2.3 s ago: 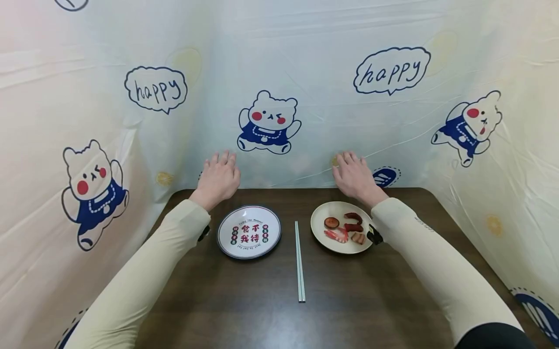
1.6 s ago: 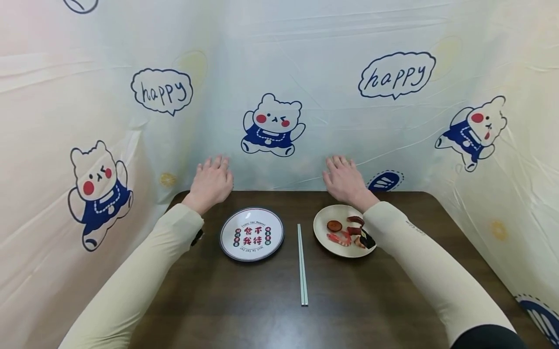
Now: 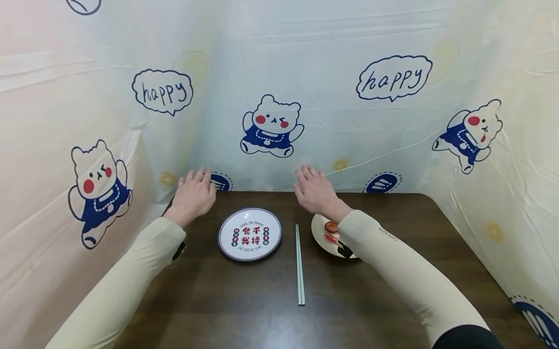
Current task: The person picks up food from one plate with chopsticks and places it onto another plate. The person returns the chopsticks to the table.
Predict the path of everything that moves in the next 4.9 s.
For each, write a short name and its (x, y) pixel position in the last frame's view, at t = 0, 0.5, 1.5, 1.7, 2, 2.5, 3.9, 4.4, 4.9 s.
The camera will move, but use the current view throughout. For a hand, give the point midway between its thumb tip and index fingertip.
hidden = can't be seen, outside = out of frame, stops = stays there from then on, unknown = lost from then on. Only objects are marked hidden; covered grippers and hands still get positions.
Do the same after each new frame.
left hand: (202, 176) (198, 182) (202, 201) (203, 203) (205, 207) (207, 211) (210, 223) (213, 224) (213, 227)
right hand: (287, 178) (282, 182) (270, 200) (268, 204) (269, 208) (269, 214) (279, 240) (288, 259) (293, 271)

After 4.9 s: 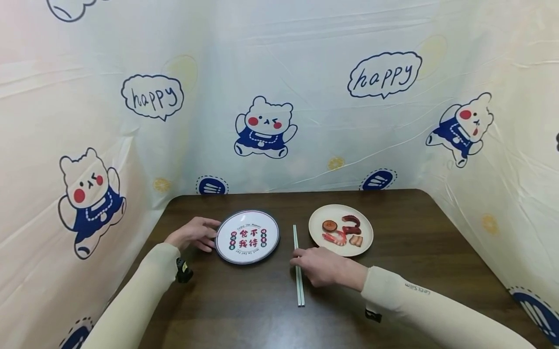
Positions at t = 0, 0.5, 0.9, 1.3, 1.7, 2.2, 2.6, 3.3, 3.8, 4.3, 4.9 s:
pair of pale green chopsticks: (298, 265) (298, 265) (298, 265) (297, 265) (298, 266) (296, 267) (295, 269) (292, 271) (289, 274) (286, 277) (283, 283)
right hand: (291, 272) (290, 278) (290, 280) (291, 282) (291, 283) (289, 286) (288, 286) (282, 291) (274, 295) (268, 297) (261, 301)

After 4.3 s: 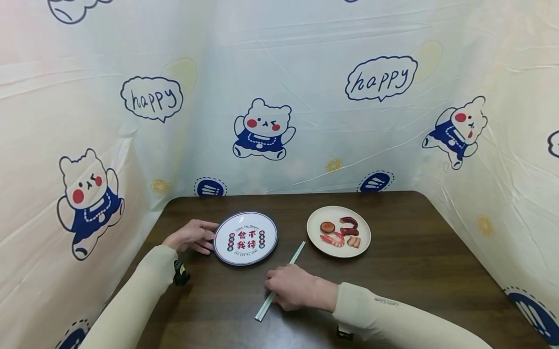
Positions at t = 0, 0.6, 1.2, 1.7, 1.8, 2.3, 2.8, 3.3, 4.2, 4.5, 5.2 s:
pair of pale green chopsticks: (284, 278) (281, 283) (282, 283) (283, 285) (283, 285) (282, 288) (282, 286) (282, 287) (279, 283) (277, 278) (276, 254)
right hand: (266, 298) (260, 302) (258, 303) (257, 302) (258, 301) (260, 303) (259, 302) (260, 301) (258, 294) (257, 288) (265, 257)

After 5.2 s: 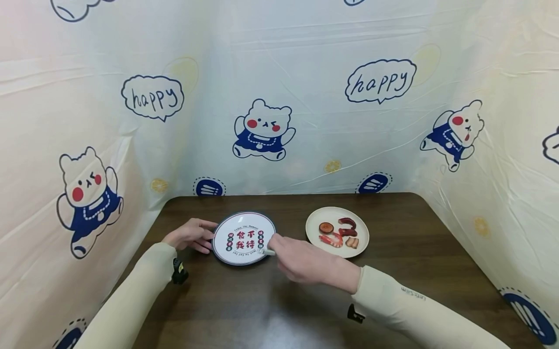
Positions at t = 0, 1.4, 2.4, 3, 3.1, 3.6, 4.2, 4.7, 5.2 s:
pair of pale green chopsticks: (276, 254) (298, 240) (301, 242) (303, 247) (304, 247) (302, 249) (298, 255) stops
right hand: (265, 256) (280, 236) (282, 239) (283, 244) (283, 242) (281, 245) (277, 253) stops

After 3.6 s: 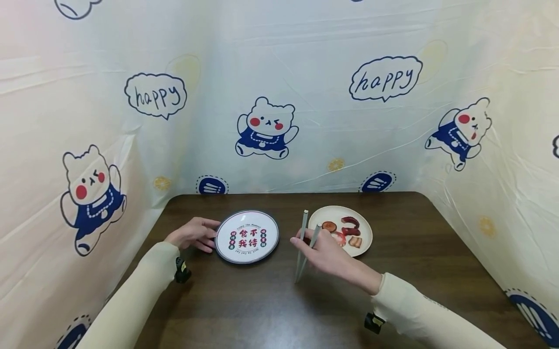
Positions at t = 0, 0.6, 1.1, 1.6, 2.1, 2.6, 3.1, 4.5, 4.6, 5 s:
pair of pale green chopsticks: (305, 248) (300, 255) (301, 255) (301, 255) (306, 235) (310, 221) (314, 211) (331, 196) (333, 195) (338, 193)
right hand: (284, 244) (279, 252) (280, 251) (280, 251) (289, 229) (298, 211) (303, 200) (322, 185) (324, 184) (329, 183)

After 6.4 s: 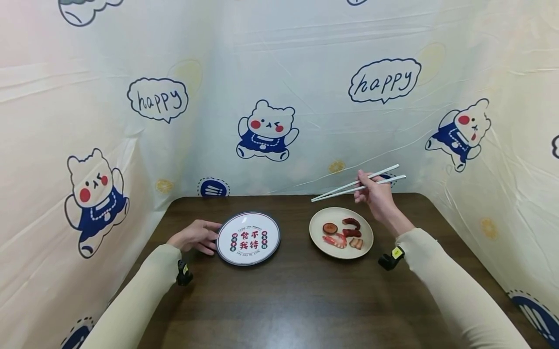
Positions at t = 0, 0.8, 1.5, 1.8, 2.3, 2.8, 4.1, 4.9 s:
pair of pale green chopsticks: (357, 186) (367, 188) (370, 196) (371, 199) (371, 205) (370, 209) (367, 212) (365, 213)
right hand: (350, 176) (360, 178) (364, 186) (365, 189) (363, 196) (359, 202) (356, 205) (354, 203)

